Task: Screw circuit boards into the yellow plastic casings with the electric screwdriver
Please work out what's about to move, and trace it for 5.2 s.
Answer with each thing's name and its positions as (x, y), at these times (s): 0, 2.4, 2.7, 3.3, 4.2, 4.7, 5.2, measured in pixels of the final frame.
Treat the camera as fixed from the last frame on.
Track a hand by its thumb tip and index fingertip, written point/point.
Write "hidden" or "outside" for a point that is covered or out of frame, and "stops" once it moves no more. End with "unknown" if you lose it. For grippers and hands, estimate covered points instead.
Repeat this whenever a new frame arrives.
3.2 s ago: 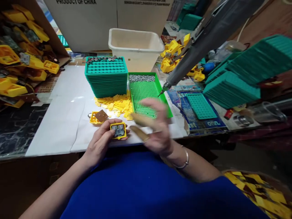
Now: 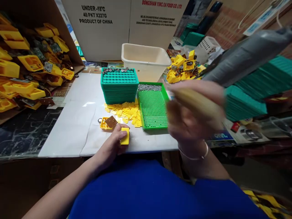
grey electric screwdriver: (244, 58) (220, 64) stops
yellow plastic casing: (125, 136) (122, 135) (121, 135) (121, 136) (115, 144) (111, 144) (123, 141)
button cell batteries: hidden hidden (124, 130) (123, 132) (114, 139) (110, 139) hidden
left hand: (129, 132)/(128, 131) (129, 141)/(121, 122) (128, 139)/(121, 123) (127, 141)/(124, 126) (115, 142)/(119, 137) (113, 139)/(114, 134) (125, 136)/(125, 133)
right hand: (152, 92)/(148, 83) (123, 134)/(121, 135) (126, 131)/(125, 130) (123, 134)/(124, 133) (121, 125)/(122, 126) (120, 117)/(119, 118) (133, 142)/(129, 139)

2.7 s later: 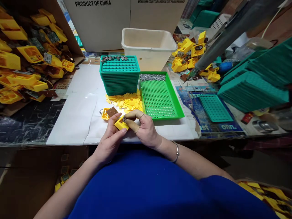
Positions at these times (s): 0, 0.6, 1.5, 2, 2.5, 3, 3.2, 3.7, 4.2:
yellow plastic casing: (121, 124) (122, 126) (115, 133) (111, 133) (123, 130) (130, 129) (130, 129) (130, 134) (136, 130)
button cell batteries: (124, 120) (123, 122) (114, 129) (110, 128) hidden hidden hidden hidden hidden
left hand: (128, 128)/(122, 113) (127, 130)/(124, 116) (116, 131)/(119, 126) (113, 128)/(114, 124) (125, 125)/(125, 122) (132, 130)/(133, 123) (133, 132)/(135, 125) (132, 138)/(136, 130) (144, 126)/(140, 127)
right hand: (126, 121)/(125, 120) (123, 123)/(124, 123) (121, 115)/(122, 116) (121, 107)/(120, 108) (133, 131)/(129, 129) (132, 129)/(133, 124) (132, 130)/(132, 125) (127, 135)/(130, 127) (221, 47)/(233, 29)

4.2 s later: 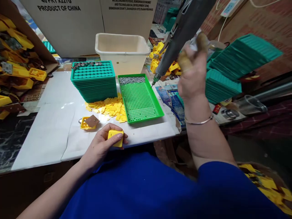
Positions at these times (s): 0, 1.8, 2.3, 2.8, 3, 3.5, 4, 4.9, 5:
grey electric screwdriver: (182, 30) (160, 70) (170, 60) (181, 52) stops
yellow plastic casing: (116, 138) (119, 130) (118, 132) hidden hidden hidden hidden hidden hidden
yellow plastic casing: (87, 124) (87, 124) (87, 124) (87, 124) (87, 124) (89, 128) (93, 130) (101, 142) (103, 141)
small circuit board: (92, 121) (92, 121) (92, 121) (92, 121) (92, 121) (92, 121) (92, 121) (94, 131) (96, 130)
small yellow battery cover: (116, 134) (118, 126) (117, 128) hidden hidden hidden hidden hidden hidden
left hand: (123, 133)/(121, 133) (120, 129)/(122, 123) (122, 129)/(122, 125) (51, 154)/(49, 157) (51, 129)/(51, 129) (79, 131)/(86, 126) (97, 138)/(94, 126) (107, 148)/(104, 138) (108, 148)/(105, 136)
right hand: (178, 54)/(185, 38) (120, 99)/(121, 100) (133, 93)/(125, 103) (72, 119)/(72, 116) (72, 124)/(73, 120) (81, 116)/(87, 116) (114, 138)/(117, 137) (114, 135)/(112, 133) (111, 137)/(109, 134)

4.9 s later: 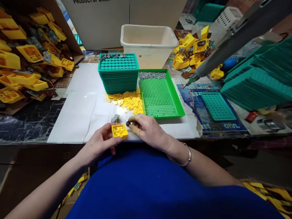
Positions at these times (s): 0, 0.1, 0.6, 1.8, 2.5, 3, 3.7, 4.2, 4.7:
grey electric screwdriver: (235, 40) (235, 40) (235, 40) (235, 40) (235, 40) (235, 40) (235, 40) (251, 18) hidden
yellow plastic casing: (120, 131) (121, 129) (122, 126) (118, 127) (120, 126) (122, 130) (123, 129) (137, 126) (140, 124)
small circuit board: (115, 119) (117, 118) hidden (123, 141) (123, 133) (122, 130) (122, 129) (139, 125) (142, 123)
left hand: (125, 137)/(121, 127) (126, 137)/(122, 126) (129, 132)/(125, 120) (122, 128)/(123, 119) (125, 127)/(126, 121) (121, 132)/(129, 122) (123, 129)/(127, 119) (137, 126)/(141, 119) (139, 124)/(143, 119)
right hand: (130, 126)/(128, 124) (129, 128)/(126, 125) (125, 129)/(128, 129) (125, 141)/(122, 138) (125, 136)/(124, 130) (124, 131)/(120, 129) (126, 126)/(125, 124) (208, 54)/(224, 38) unknown

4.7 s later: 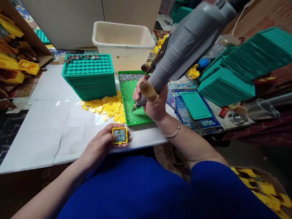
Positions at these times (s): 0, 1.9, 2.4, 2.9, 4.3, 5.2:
yellow plastic casing: (120, 136) (121, 136) (119, 141) (95, 134) (93, 142) (90, 136)
left hand: (119, 135)/(124, 128) (122, 136)/(125, 128) (119, 141)/(120, 132) (97, 131)/(104, 125) (93, 149)/(94, 130) (99, 144)/(91, 123)

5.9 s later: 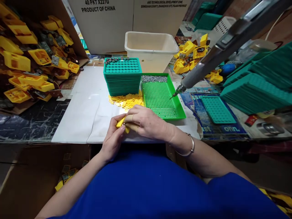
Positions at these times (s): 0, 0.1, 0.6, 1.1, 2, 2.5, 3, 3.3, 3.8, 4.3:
yellow plastic casing: (122, 124) (122, 125) (122, 126) (120, 128) (123, 126) (131, 125) (132, 126) (132, 126) (130, 127) (134, 128)
left hand: (125, 127)/(125, 116) (123, 125)/(125, 117) (127, 131)/(127, 119) (120, 126)/(123, 122) (125, 122)/(126, 119) (133, 128)/(136, 120) (135, 129)/(136, 122) (134, 129)/(136, 122) (132, 132)/(136, 123) (141, 125)/(138, 123)
right hand: (124, 125)/(124, 128) (124, 125)/(124, 126) (124, 126)/(124, 126) (122, 113)/(125, 114) (131, 126)/(131, 127) (132, 126)/(129, 118) (131, 126)/(130, 121) (130, 127)/(132, 122) (129, 129)/(132, 122) unknown

